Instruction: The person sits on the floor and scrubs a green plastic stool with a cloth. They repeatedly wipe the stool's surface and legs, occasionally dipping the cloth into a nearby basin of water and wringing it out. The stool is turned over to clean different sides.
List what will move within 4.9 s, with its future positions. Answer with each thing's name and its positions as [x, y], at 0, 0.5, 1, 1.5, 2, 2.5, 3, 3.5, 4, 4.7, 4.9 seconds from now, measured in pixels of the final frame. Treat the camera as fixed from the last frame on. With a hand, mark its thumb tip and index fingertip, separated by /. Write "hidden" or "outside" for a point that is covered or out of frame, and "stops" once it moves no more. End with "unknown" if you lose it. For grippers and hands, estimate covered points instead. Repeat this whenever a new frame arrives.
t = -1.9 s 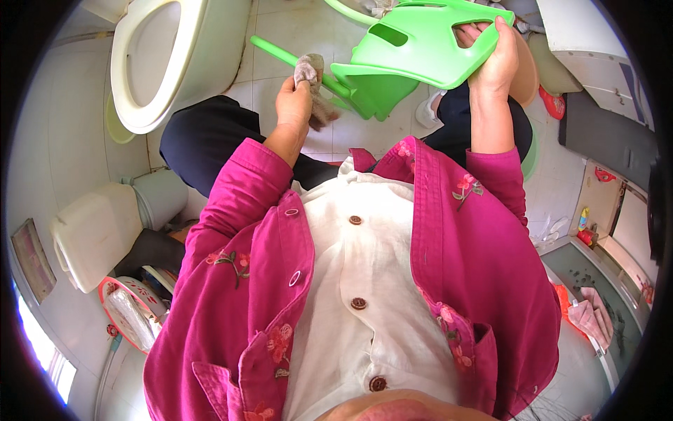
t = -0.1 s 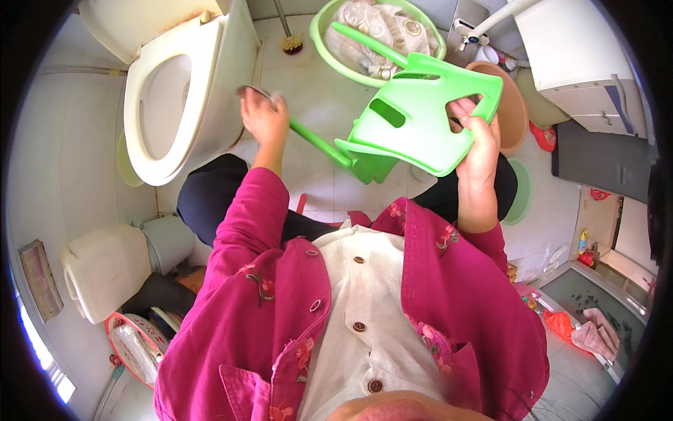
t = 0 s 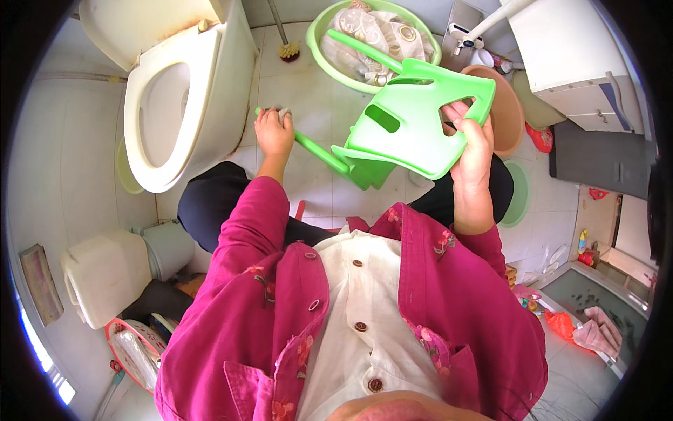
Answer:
green plastic child's chair: [402, 126] [404, 129] [394, 133] [360, 122] [313, 114] [329, 71] [349, 40] [366, 75] [387, 83] [385, 86] [384, 91]
grey cleaning cloth: [282, 114] [336, 142] [256, 108] [289, 132] [243, 116] [241, 112] [279, 103] [277, 89] [281, 97] [336, 150] [333, 149]
left hand: [286, 114]/[274, 110] [339, 144]/[332, 144] [260, 107]/[257, 111] [270, 124]/[280, 123] [219, 120]/[229, 118] [217, 114]/[228, 109] [250, 70]/[281, 61] [284, 75]/[289, 79] [274, 94]/[284, 97] [343, 158]/[330, 145] [338, 155]/[327, 143]
right hand: [459, 120]/[461, 92] [468, 120]/[469, 90] [469, 117]/[471, 87] [424, 79]/[417, 55] [332, 9]/[345, 1] outside outside [458, 9]/[467, 23] [473, 52]/[476, 67] [473, 58]/[474, 70] [471, 57]/[472, 69]

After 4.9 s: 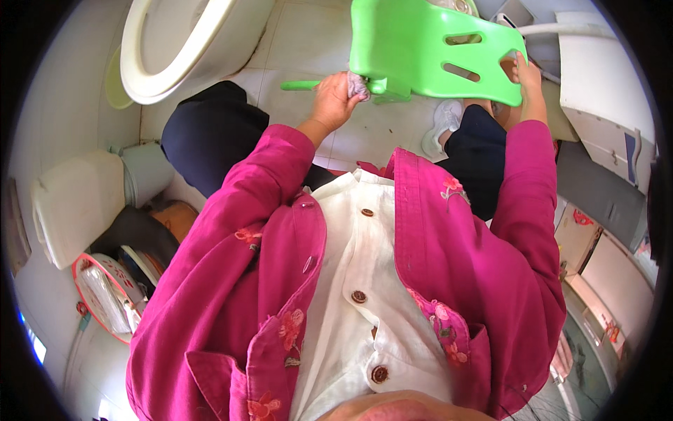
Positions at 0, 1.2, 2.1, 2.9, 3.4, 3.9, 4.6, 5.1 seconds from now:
green plastic child's chair: [419, 47] [419, 51] [413, 49] [416, 54] [416, 49] [419, 37] [571, 113] [622, 222]
grey cleaning cloth: [357, 86] [328, 80] outside outside outside [301, 9] outside outside
left hand: [361, 95]/[353, 79] [333, 75]/[322, 79] outside outside outside outside/[318, 5] outside unknown
right hand: [517, 51]/[514, 61] [511, 47]/[510, 57] [510, 53]/[507, 63] [513, 58]/[512, 72] [511, 55]/[513, 68] [485, 35]/[482, 36] [626, 161]/[612, 127] unknown

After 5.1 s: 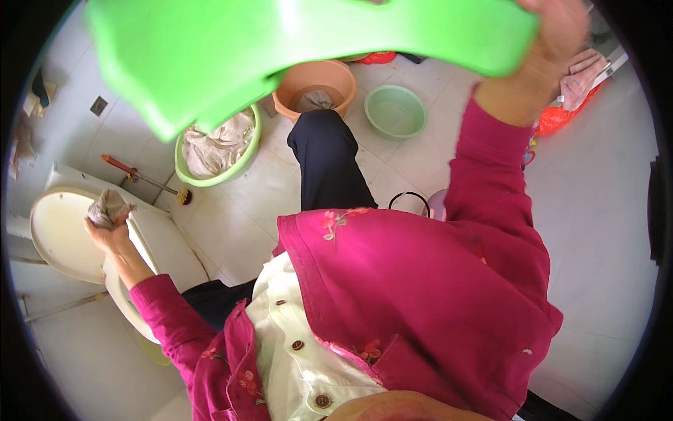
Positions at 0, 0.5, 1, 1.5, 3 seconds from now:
green plastic child's chair: [252, 47] [450, 46] [407, 71] [417, 94] [230, 109]
grey cleaning cloth: [108, 209] [128, 201] [153, 206] [159, 200] hidden
left hand: [88, 217]/[99, 196] [104, 206]/[116, 190] [128, 200]/[139, 195] [130, 198]/[144, 192] [199, 175]/[205, 175]

